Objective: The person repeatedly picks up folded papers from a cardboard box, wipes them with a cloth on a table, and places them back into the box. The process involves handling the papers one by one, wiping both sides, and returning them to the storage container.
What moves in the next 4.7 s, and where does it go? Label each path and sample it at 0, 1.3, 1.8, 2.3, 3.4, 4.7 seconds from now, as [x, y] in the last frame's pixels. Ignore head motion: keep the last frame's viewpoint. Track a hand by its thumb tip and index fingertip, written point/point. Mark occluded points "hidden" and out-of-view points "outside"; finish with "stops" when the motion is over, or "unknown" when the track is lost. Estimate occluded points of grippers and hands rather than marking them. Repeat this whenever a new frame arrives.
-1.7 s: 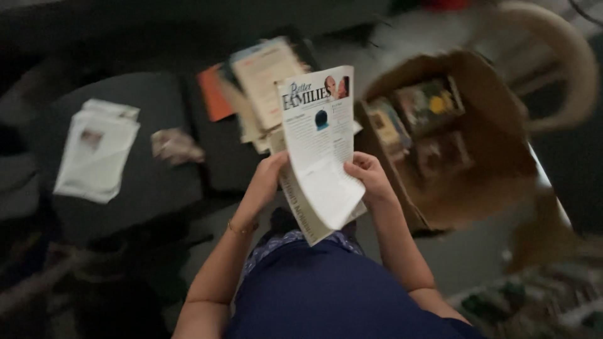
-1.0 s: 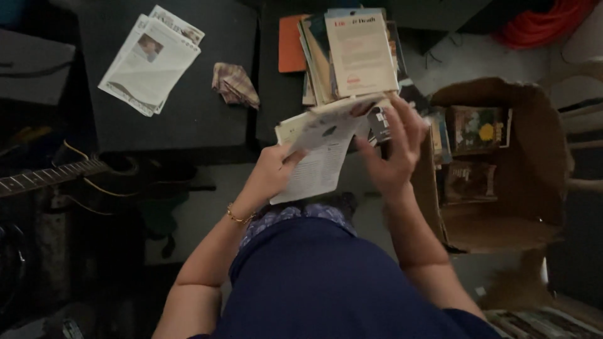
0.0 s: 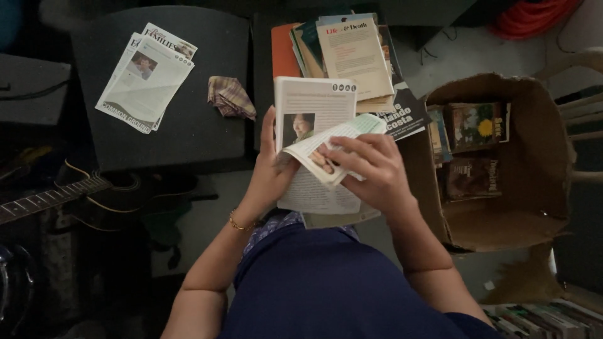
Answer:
stack of Better Families leaflets: [318, 151] [321, 159] [333, 159] [329, 160] [317, 174] [322, 190]
yellowish Common Ground leaflet: hidden [320, 104] [334, 119] [320, 156] [373, 195] [385, 131]
left hand: [299, 154]/[276, 110] [294, 154]/[280, 133] [303, 166]/[304, 158] [304, 160]/[284, 139] [289, 159]/[280, 162] [291, 183]/[294, 183]
right hand: [332, 165]/[330, 155] [348, 173]/[348, 171] [375, 134]/[388, 99] [359, 173]/[356, 169] [369, 160]/[366, 152] [423, 83]/[411, 78]

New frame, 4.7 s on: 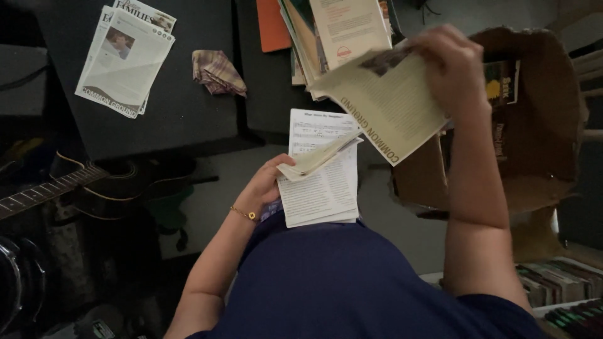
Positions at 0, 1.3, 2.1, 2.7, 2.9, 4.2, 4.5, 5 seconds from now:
stack of Better Families leaflets: [322, 169] [247, 309] [182, 285] [193, 217] [156, 160] [193, 127] [242, 107] [322, 105]
yellowish Common Ground leaflet: [386, 102] [159, 292] [148, 245] hidden hidden hidden hidden hidden
left hand: [290, 165]/[293, 164] [248, 338]/[242, 332] [189, 305]/[176, 304] [204, 220]/[205, 222] [183, 181]/[168, 187] [168, 156]/[178, 164] [207, 137]/[212, 127] [296, 114]/[294, 108]
right hand: [426, 44]/[413, 40] [120, 278]/[118, 289] [112, 254]/[98, 265] [223, 138]/[206, 159] [216, 147]/[210, 134] [242, 117]/[239, 103] [282, 92]/[285, 90] [349, 118]/[350, 111]

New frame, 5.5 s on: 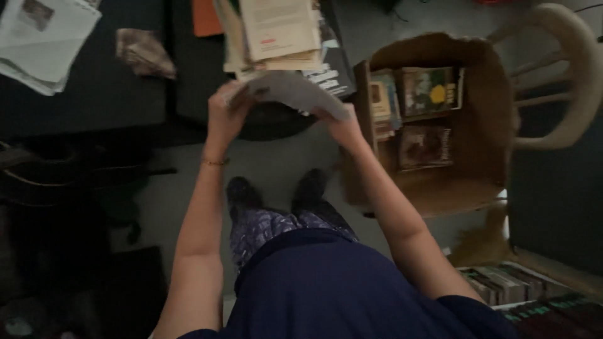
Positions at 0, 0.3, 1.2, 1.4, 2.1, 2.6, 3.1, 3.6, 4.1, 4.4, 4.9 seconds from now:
stack of Better Families leaflets: [290, 92] [333, 26] outside [388, 29] [379, 159] [368, 158] [406, 116] hidden hidden hidden hidden
white Common Ground leaflet: [40, 40] [40, 40] [40, 40] [40, 40] [40, 40] [40, 40] [40, 40] [40, 40] [126, 22] [119, 25] [103, 30]
plaid cloth: [144, 54] [144, 54] [144, 54] [144, 54] [144, 54] [144, 54] [144, 54] [144, 54] [195, 27] [188, 31] [188, 40]
left hand: [255, 95]/[249, 90] [295, 51]/[289, 32] outside [344, 5]/outside [375, 131]/[386, 129] [382, 130]/[391, 128] [385, 133]/[397, 130] [212, 52]/[215, 41] [160, 59]/[148, 46] [153, 58]/[142, 45] [141, 50]/[139, 46]
right hand: [314, 111]/[315, 112] [360, 45]/[359, 34] outside [420, 75]/[417, 85] [369, 189]/[368, 191] [348, 187]/[348, 191] [430, 110]/[435, 107] [219, 10]/outside [215, 50]/[203, 28] [212, 55]/[198, 33] [217, 60]/[204, 41]

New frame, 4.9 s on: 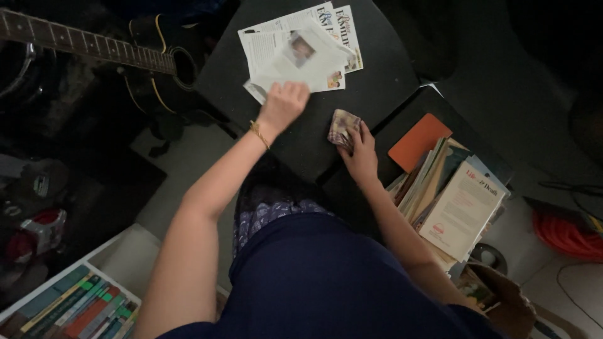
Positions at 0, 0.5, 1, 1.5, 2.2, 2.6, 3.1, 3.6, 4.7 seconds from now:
white Common Ground leaflet: [296, 64] [315, 130] [315, 132] [311, 131] [318, 126] [325, 138] [320, 129] [318, 129] [321, 134]
plaid cloth: [344, 128] [362, 92] [375, 74] [408, 93] [391, 100] [395, 128] [274, 131] [290, 149] [384, 76]
left hand: [301, 93]/[304, 87] [316, 158]/[321, 146] [307, 163]/[314, 145] [333, 132]/[339, 128] [343, 110]/[358, 93] [346, 102]/[347, 99] [285, 143]/[279, 152] [288, 143]/[283, 143] [296, 161]/[299, 157]
right hand: [343, 148]/[350, 129] [352, 99]/[354, 84] [368, 95]/[371, 79] [397, 100]/[403, 86] [387, 103]/[383, 105] [398, 126]/[396, 127] [293, 133]/[283, 113] [306, 139]/[298, 127] [383, 89]/[391, 70]

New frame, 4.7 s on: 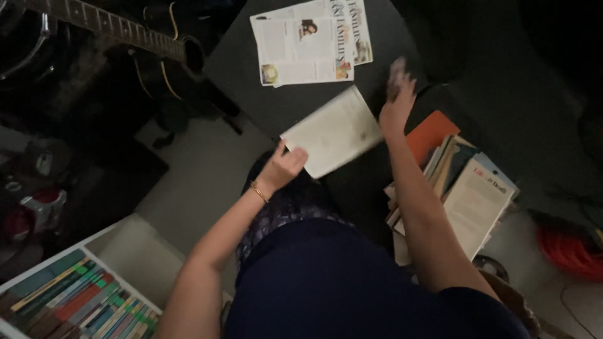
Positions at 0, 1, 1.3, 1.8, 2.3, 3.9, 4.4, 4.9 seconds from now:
white Common Ground leaflet: [332, 132] [310, 134] [316, 132] [314, 123] [313, 126] [333, 123] [323, 130] [308, 147]
plaid cloth: [398, 78] [326, 96] [320, 104] [410, 90] [308, 109] [487, 55] [394, 71] [383, 88]
left hand: [303, 159]/[306, 156] [286, 154]/[287, 151] [286, 157]/[288, 156] [326, 122]/[323, 102] [283, 133]/[274, 131] [309, 158]/[318, 149] [306, 164]/[312, 159] [295, 185]/[302, 179]
right hand: [394, 92]/[402, 75] [323, 110]/[319, 95] [326, 126]/[323, 103] [402, 94]/[422, 71] [314, 116]/[305, 99] [462, 70]/[475, 57] [389, 83]/[386, 65] [364, 109]/[384, 94]

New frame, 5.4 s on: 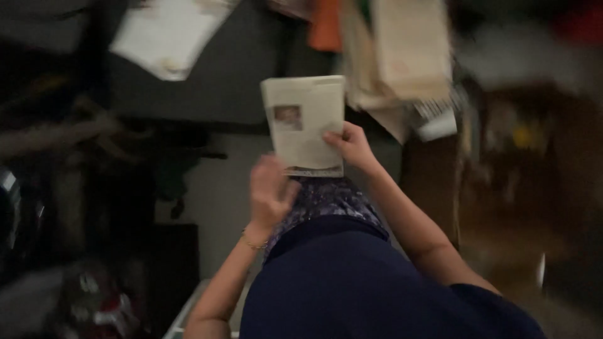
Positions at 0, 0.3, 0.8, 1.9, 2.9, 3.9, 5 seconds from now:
stack of Better Families leaflets: hidden hidden [396, 191] [483, 204] [391, 207] [357, 145] [319, 71]
white Common Ground leaflet: [305, 126] [374, 193] [431, 234] [493, 175] hidden hidden hidden
left hand: [298, 181]/[288, 162] [369, 213]/[359, 206] [416, 217]/[437, 221] [478, 208]/[473, 189] [355, 190]/[356, 185] [332, 143]/[315, 128] [318, 85]/[309, 72]
right hand: [324, 140]/[327, 131] [390, 211]/[389, 203] [419, 202]/[417, 206] [484, 227]/[486, 227] [457, 225]/[467, 238] [370, 162]/[378, 136] [326, 91]/[340, 66]

